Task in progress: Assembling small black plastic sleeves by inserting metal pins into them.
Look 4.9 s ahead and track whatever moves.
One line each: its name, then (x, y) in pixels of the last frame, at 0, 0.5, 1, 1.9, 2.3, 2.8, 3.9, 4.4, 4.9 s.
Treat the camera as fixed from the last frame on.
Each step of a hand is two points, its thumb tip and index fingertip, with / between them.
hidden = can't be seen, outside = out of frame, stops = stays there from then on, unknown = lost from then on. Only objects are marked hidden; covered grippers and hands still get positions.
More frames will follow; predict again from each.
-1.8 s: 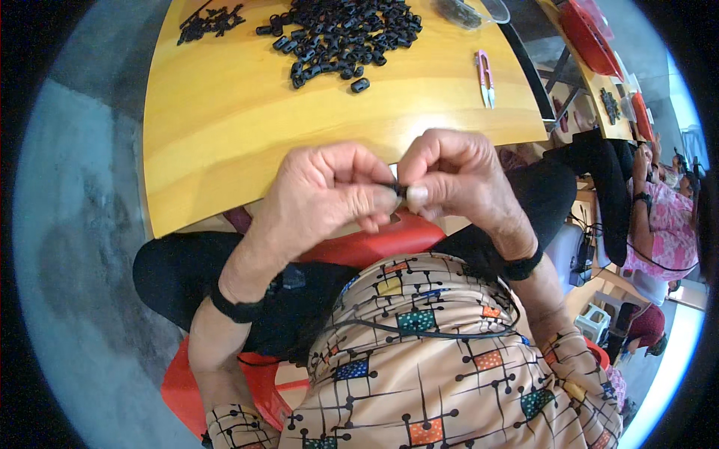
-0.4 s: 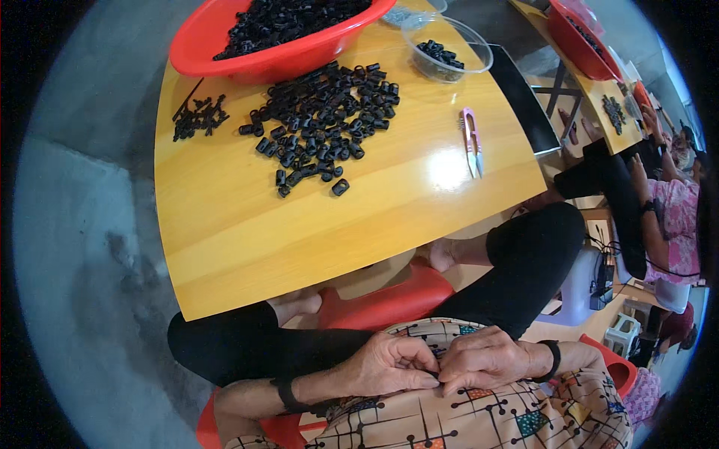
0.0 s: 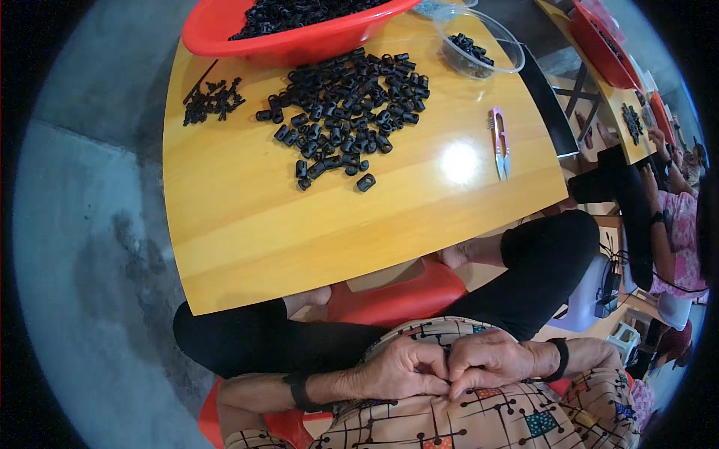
black plastic sleeve with plunger: (447, 357) (429, 337) (501, 62) hidden hidden hidden hidden hidden hidden
bunch of small metal springs: hidden hidden hidden hidden hidden outside (458, 112) (466, 129) (466, 129)
left hand: (446, 391)/(439, 384) (417, 339)/(422, 334) (405, 319)/(411, 303) (424, 336)/(438, 305) (426, 336)/(434, 315) (425, 334)/(434, 317) (430, 339)/(433, 330) (414, 303)/(415, 296) (387, 251)/(394, 227)
right hand: (455, 395)/(461, 379) (446, 351)/(451, 332) (512, 58)/(512, 57) (422, 23)/(425, 10) (424, 5)/(427, 3) outside (461, 115)/(457, 102) (487, 156)/(484, 132) (518, 118)/(519, 102)

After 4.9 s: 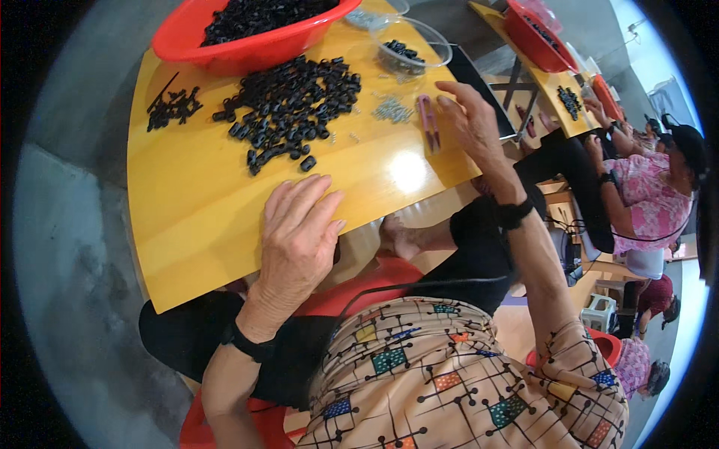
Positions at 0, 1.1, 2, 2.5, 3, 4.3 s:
black plastic sleeve: (308, 164) (308, 164) (306, 165) (330, 177) (326, 185) (334, 190)
small metal spring: hidden hidden (348, 168) (357, 157) (342, 175) (341, 182)
left hand: (333, 224)/(335, 197) (292, 201)/(293, 188) (309, 172)/(304, 161) (326, 185)/(326, 173) (327, 193)/(323, 175) (335, 195)/(333, 184)
right hand: (443, 100)/(443, 87) (356, 138)/(360, 129) (357, 166)/(357, 161) (367, 156)/(363, 149) (350, 181)/(347, 174) (348, 187)/(344, 177)

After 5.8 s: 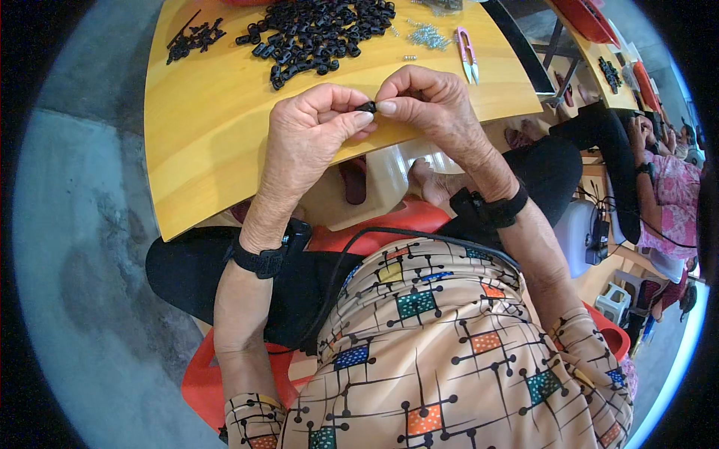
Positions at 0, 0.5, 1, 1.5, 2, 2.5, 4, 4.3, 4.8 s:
black plastic sleeve: hidden (366, 111) (352, 112) (321, 96) (335, 100) (358, 117) (447, 249) (454, 255) hidden
small black plastic plunger: (334, 65) (334, 65) (334, 65) (332, 65) (387, 92) (373, 112) (453, 249) hidden hidden
right hand: (383, 107)/(384, 105) (376, 111)/(381, 108) (360, 92)/(360, 88) (340, 67)/(345, 60) (393, 83)/(388, 86) (380, 97)/(377, 101) (451, 251)/(464, 238) (462, 256)/(469, 251) (470, 278)/(473, 276)

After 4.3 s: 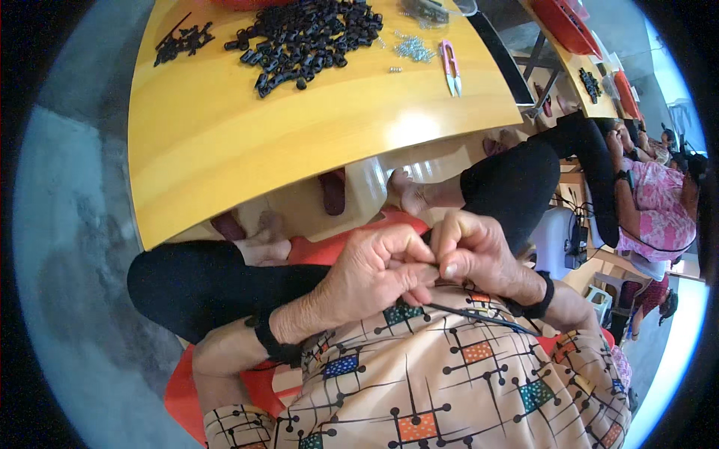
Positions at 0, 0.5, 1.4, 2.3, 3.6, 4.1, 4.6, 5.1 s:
black plastic sleeve: (435, 267) hidden hidden (435, 302) (431, 274) stops
left hand: (433, 272)/(429, 269) (438, 292)/(439, 288) (436, 289)/(437, 283) (438, 307)/(428, 307) (428, 267)/(422, 272) (422, 260)/(418, 264) (424, 268)/(421, 270) (421, 262)/(419, 268)
right hand: (442, 268)/(449, 262) (451, 289)/(453, 286) (448, 289)/(447, 284) (441, 310)/(447, 296) (439, 266)/(441, 268) (440, 253)/(437, 260) (435, 260)/(441, 267) (436, 260)/(438, 266)

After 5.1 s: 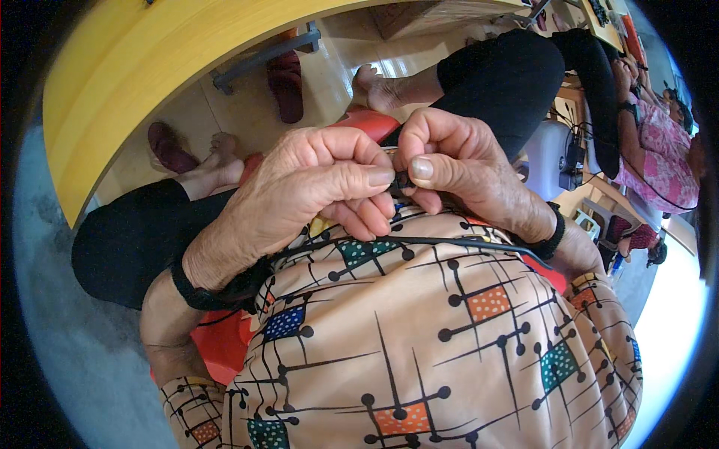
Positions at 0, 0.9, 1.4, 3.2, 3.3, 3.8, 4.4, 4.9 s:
black plastic sleeve: (399, 180) (396, 179) (405, 179) (395, 167) (397, 176) (386, 155) (389, 166) (391, 174)
small black plastic plunger: (404, 180) (410, 176) (414, 178) (402, 162) (401, 160) (397, 151) (403, 155) (411, 169)
left hand: (387, 168)/(385, 177) (386, 164)/(385, 176) (395, 163)/(392, 173) (380, 170)/(384, 168) (385, 176)/(389, 172) (368, 150)/(378, 144) (372, 155)/(383, 155) (375, 167)/(382, 163)
right hand: (411, 165)/(415, 174) (420, 178)/(420, 164) (416, 202)/(425, 168) (406, 173)/(405, 143) (404, 170)/(400, 138) (395, 169)/(402, 135) (403, 169)/(415, 142) (426, 175)/(422, 157)

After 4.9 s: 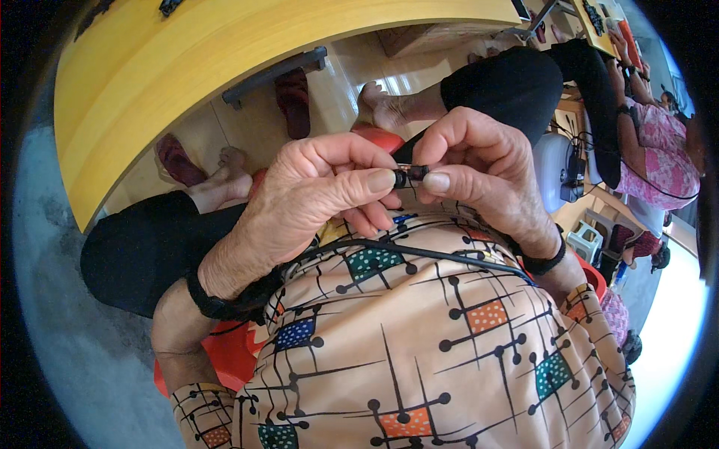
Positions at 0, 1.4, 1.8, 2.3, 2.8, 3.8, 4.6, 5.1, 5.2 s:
black plastic sleeve: (399, 178) (408, 212) (405, 169) (404, 185) (391, 157) hidden hidden hidden hidden
small black plastic plunger: (418, 173) (415, 213) (415, 168) (408, 186) (396, 157) hidden hidden hidden hidden
left hand: (384, 171)/(390, 169) (403, 210)/(395, 202) (395, 170)/(391, 173) (393, 168)/(388, 185) (375, 149)/(379, 158) (158, 19)/(165, 9) (177, 19)/outside outside outside
right hand: (432, 178)/(428, 162) (419, 229)/(431, 209) (420, 172)/(412, 155) (411, 186)/(402, 162) (405, 163)/(402, 150) outside outside stops

